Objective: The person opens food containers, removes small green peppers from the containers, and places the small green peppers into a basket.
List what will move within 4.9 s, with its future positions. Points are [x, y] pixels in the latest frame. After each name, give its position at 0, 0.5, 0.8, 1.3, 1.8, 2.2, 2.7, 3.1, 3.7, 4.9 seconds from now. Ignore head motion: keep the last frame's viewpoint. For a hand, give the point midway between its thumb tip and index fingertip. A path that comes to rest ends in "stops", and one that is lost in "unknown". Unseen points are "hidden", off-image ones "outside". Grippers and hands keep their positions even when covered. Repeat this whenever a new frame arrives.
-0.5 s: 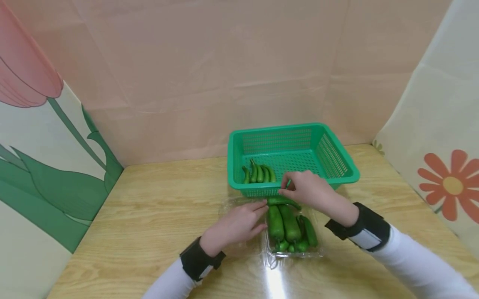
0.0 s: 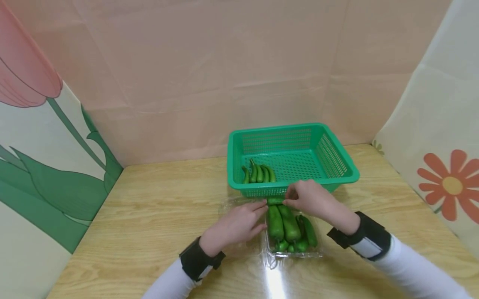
right hand: [297, 203] [300, 214] [299, 217] [297, 215] [297, 214] [297, 214] [297, 214] [296, 213] [296, 210] [294, 206]

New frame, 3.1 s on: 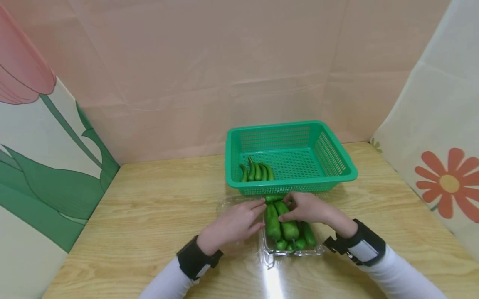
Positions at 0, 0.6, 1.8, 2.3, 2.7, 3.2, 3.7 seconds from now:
large thick green pepper: [287, 221] [287, 219] [285, 215] [286, 208] [290, 200] [289, 180] [284, 159]
right hand: [294, 212] [295, 209] [293, 205] [295, 196] [302, 188] [301, 170] [296, 150]

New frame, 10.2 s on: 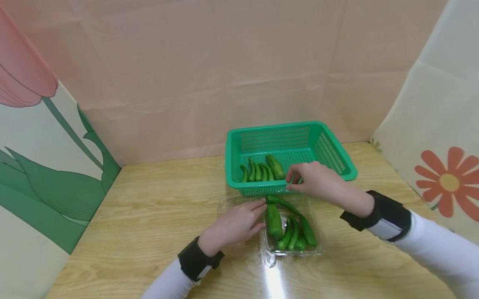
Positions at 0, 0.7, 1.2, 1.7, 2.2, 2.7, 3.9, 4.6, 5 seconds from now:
slim curved green pepper: [306, 228] [306, 228] [306, 228] [303, 229] [299, 225] [296, 217] [297, 205] [294, 191] [292, 180]
right hand: [300, 187] [313, 220] [313, 226] [312, 230] [313, 227] [313, 222] [310, 206] [307, 190] [305, 177]

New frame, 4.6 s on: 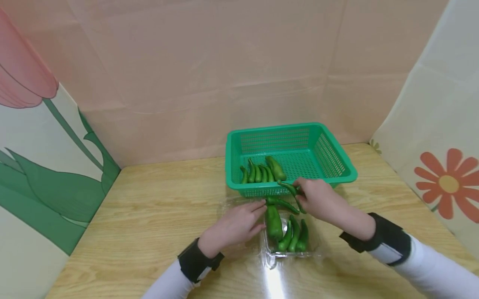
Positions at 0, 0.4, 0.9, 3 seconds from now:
slim curved green pepper: [294, 192] [292, 181] [288, 161] [286, 150]
right hand: [307, 191] [305, 178] [300, 158] [303, 151]

